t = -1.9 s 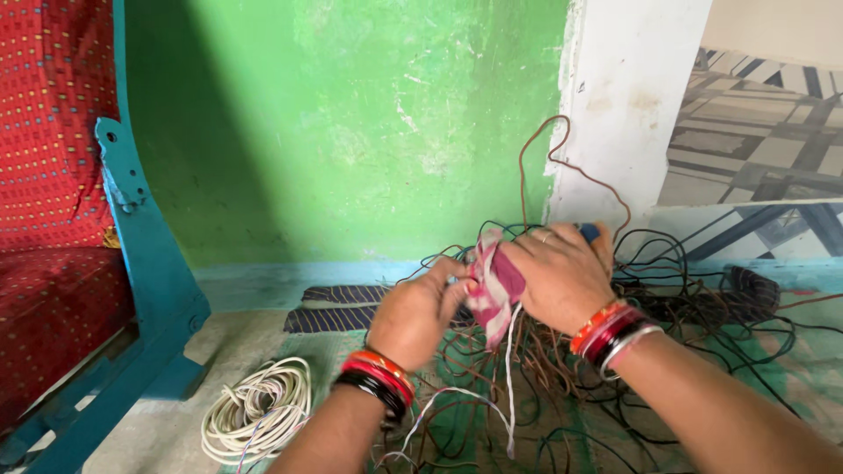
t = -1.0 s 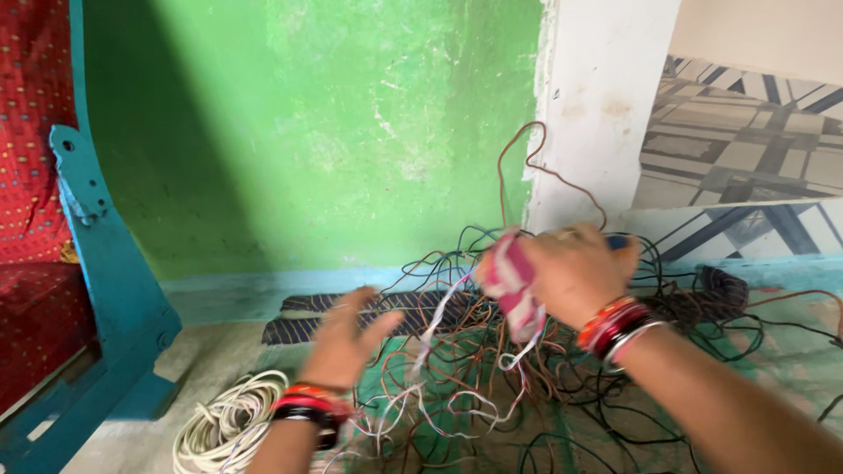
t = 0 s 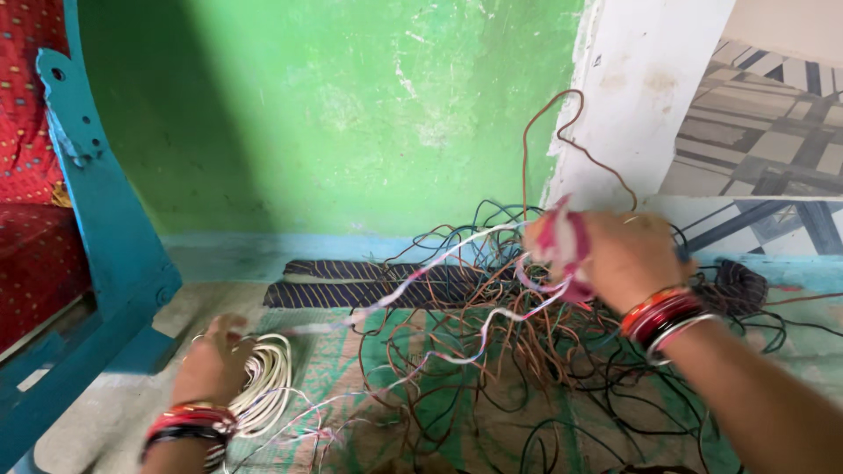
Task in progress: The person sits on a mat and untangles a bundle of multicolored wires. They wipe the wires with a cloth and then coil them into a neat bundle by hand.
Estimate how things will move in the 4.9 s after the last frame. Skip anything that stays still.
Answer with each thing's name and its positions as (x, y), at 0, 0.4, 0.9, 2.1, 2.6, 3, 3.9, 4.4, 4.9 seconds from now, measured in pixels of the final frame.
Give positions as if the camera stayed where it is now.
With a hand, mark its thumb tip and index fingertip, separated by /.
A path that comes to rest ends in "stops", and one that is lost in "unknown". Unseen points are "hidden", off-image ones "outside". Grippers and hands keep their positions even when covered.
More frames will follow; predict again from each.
pink patterned cloth: (564, 250) (450, 352) (426, 385) (443, 376) (439, 359) (520, 240) (519, 284) (434, 365) (560, 364)
white, red and blue twisted wire: (415, 283) (285, 431) (262, 450) (252, 435) (226, 462) (414, 310) (408, 318) (268, 425) (332, 379)
left hand: (264, 335)/(237, 321) (422, 374)/(404, 331) (400, 395)/(396, 356) (385, 356)/(378, 363) (428, 321)/(423, 325) (408, 239)/(387, 214) (343, 329)/(342, 338) (381, 381)/(369, 372) (324, 371)/(326, 372)
right hand: (581, 258)/(587, 239) (473, 357)/(467, 335) (437, 403)/(436, 370) (464, 369)/(462, 351) (417, 350)/(423, 335) (517, 236)/(535, 218) (519, 306)/(534, 263) (431, 376)/(434, 334) (568, 356)/(562, 342)

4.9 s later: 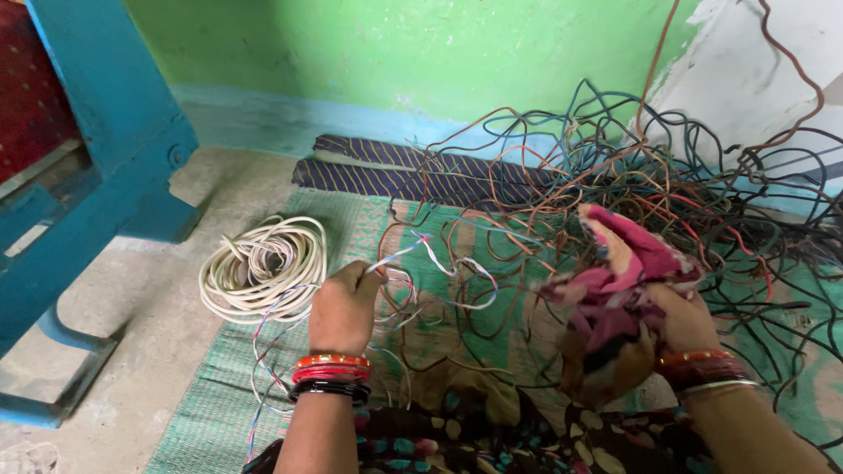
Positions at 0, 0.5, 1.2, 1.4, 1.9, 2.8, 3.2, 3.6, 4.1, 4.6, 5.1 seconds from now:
pink patterned cloth: (616, 296) (529, 353) (568, 334) stops
white, red and blue twisted wire: (389, 283) (396, 295) (432, 287) (429, 287) (397, 293) (382, 295) (443, 210) outside (534, 261) (462, 270) (472, 271)
left hand: (382, 274)/(380, 276) (425, 294)/(418, 301) (381, 278)/(391, 293) (382, 277)/(392, 286) (347, 260)/(360, 282) (344, 232)/(358, 246) (320, 252)/(344, 259) (549, 130)/(559, 154) (449, 240)/(451, 245) (422, 280)/(426, 289) (381, 265)/(387, 265)
right hand: (636, 290)/(629, 275) (531, 361)/(531, 304) (523, 297)/(530, 290) (532, 314)/(530, 294) (453, 338)/(445, 314) (384, 315)/(389, 313) (498, 184)/(491, 178) outside (634, 251)/(633, 240) (493, 272)/(497, 221) (512, 239)/(503, 240)

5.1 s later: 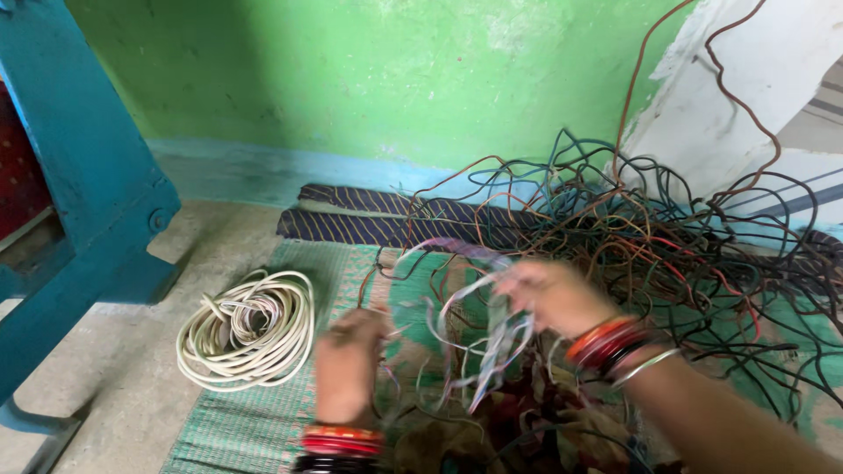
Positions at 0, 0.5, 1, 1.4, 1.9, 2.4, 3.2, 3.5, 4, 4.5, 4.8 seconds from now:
pink patterned cloth: (527, 402) (527, 402) (527, 402) (520, 400) (522, 404) (524, 404) (722, 285) (602, 302) (465, 330) (598, 236) (637, 214)
white, red and blue twisted wire: (474, 323) (536, 270) (567, 263) (568, 270) (582, 264) (581, 270) (525, 295) (474, 355) (537, 294) (509, 257) (540, 245)
left hand: (375, 321)/(382, 320) (162, 311)/(182, 331) (267, 322)/(291, 337) (327, 314)/(342, 327) (368, 312)/(382, 328) (371, 322)/(384, 335) (278, 334)/(299, 335) (380, 351)/(394, 359) (354, 333)/(372, 339) (263, 304)/(289, 313) (245, 261)/(275, 272)
right hand: (516, 284)/(506, 285) outside (574, 380)/(576, 374) (541, 448)/(525, 369) (556, 410)/(534, 364) (557, 408)/(557, 367) (782, 294)/(776, 276) (631, 309)/(633, 245) (457, 309)/(466, 275) (580, 233)/(605, 188) (635, 183)/(653, 149)

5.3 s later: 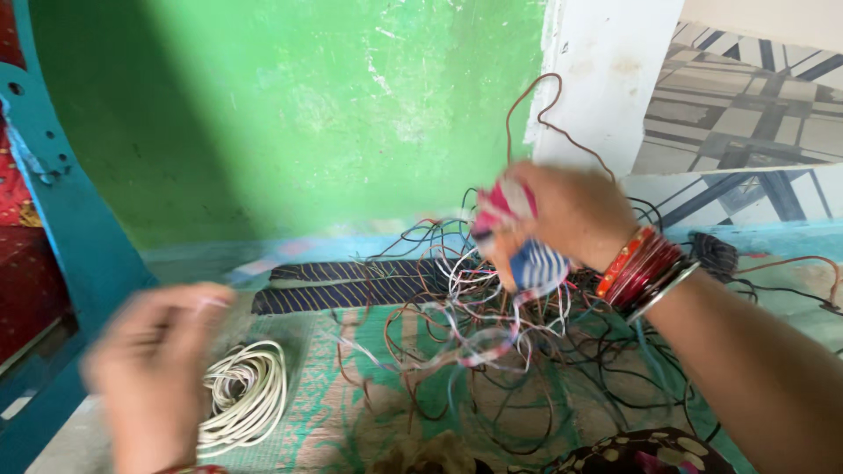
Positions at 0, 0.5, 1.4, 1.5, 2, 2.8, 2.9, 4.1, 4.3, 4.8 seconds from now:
pink patterned cloth: (516, 237) (528, 237) (587, 237) (601, 227) (596, 224) (567, 195) (555, 193) (553, 248) (546, 259) (559, 254)
white, red and blue twisted wire: (474, 290) (459, 286) (484, 278) (491, 276) (488, 269) (502, 275) (495, 274) (475, 297) (465, 309) (470, 304)
left hand: (203, 303)/(204, 306) (368, 352)/(315, 327) (428, 414)/(427, 418) (415, 422)/(411, 427) (410, 408)/(398, 382) (483, 435)/(483, 430) (489, 414)/(498, 419) (412, 397)/(400, 402) (401, 391)/(393, 407) (380, 388)/(392, 401)
right hand: (504, 215)/(511, 180) (531, 221)/(524, 204) (578, 211)/(557, 223) (583, 242)/(575, 239) (608, 198)/(593, 203) (564, 182)/(561, 134) (547, 178)/(544, 127) (552, 238)/(548, 205) (543, 248)/(540, 219) (553, 248)/(553, 227)

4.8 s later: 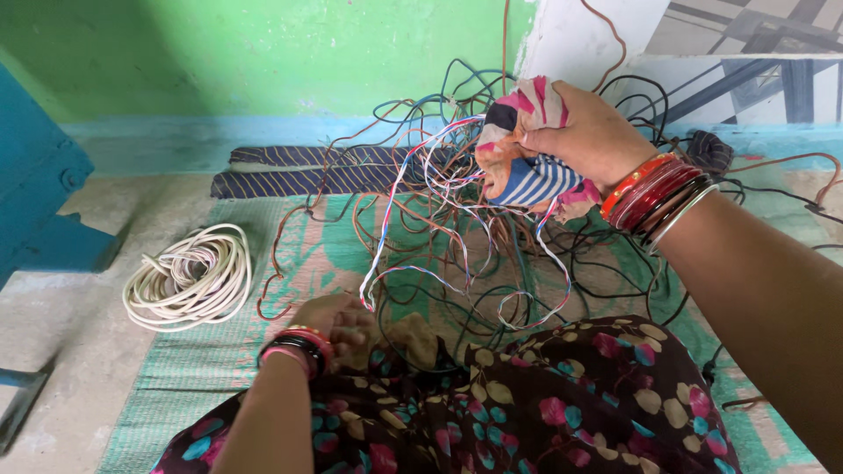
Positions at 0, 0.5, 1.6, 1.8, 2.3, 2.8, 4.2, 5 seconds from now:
pink patterned cloth: (533, 151) (465, 166) (583, 141) (508, 138) (500, 105) (517, 82) outside (476, 180)
white, red and blue twisted wire: (435, 204) (446, 259) (483, 167) (481, 204) (495, 194) (511, 188) (528, 129) (414, 255)
left hand: (346, 292)/(358, 304) (396, 154)/(388, 151) (232, 180)/(181, 155) (434, 172)/(393, 126) (465, 97)/(432, 50) (475, 114)/(451, 115) (409, 26)/(370, 71) (420, 195)/(429, 186)
right hand: (527, 144)/(530, 121) (476, 153)/(483, 104) (586, 122)/(597, 93) (502, 140)/(516, 88) (505, 95)/(517, 40) (520, 74)/(517, 14) (587, 14)/outside (528, 156)/(521, 121)

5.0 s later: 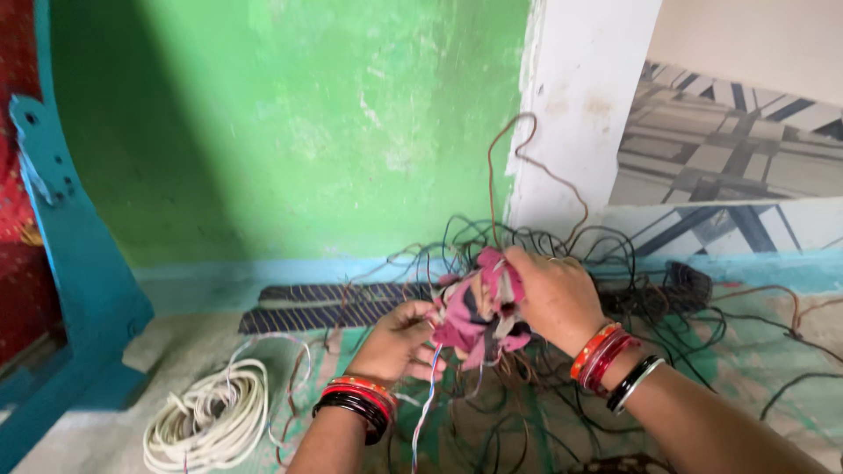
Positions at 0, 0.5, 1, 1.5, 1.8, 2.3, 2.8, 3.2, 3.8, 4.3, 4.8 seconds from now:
pink patterned cloth: (481, 312) (443, 406) (426, 422) (477, 377) (524, 363) (372, 434) (451, 412) (414, 436) (494, 353) (449, 420) (521, 399)
white, red and blue twisted wire: (428, 382) (492, 325) (454, 339) (370, 377) (380, 377) (466, 347) (361, 409) (460, 335) (377, 370) (491, 324) (421, 380)
left hand: (432, 325)/(439, 315) (407, 414)/(413, 399) (357, 404)/(352, 381) (241, 400)/(234, 397) (266, 404)/(268, 395) (315, 397)/(318, 382) (195, 407)/(189, 411) (352, 437)/(353, 384) (280, 403)/(263, 411) (401, 421)/(385, 350) (371, 417)/(359, 414)
right hand: (524, 291)/(514, 263) (462, 438)/(440, 351) (442, 408)/(429, 388) (481, 365)/(470, 356) (507, 338)/(487, 329) (400, 430)/(399, 415) (481, 407)/(481, 403) (444, 439)/(447, 428) (535, 334)/(521, 314) (483, 404)/(468, 385) (549, 395)/(559, 363)

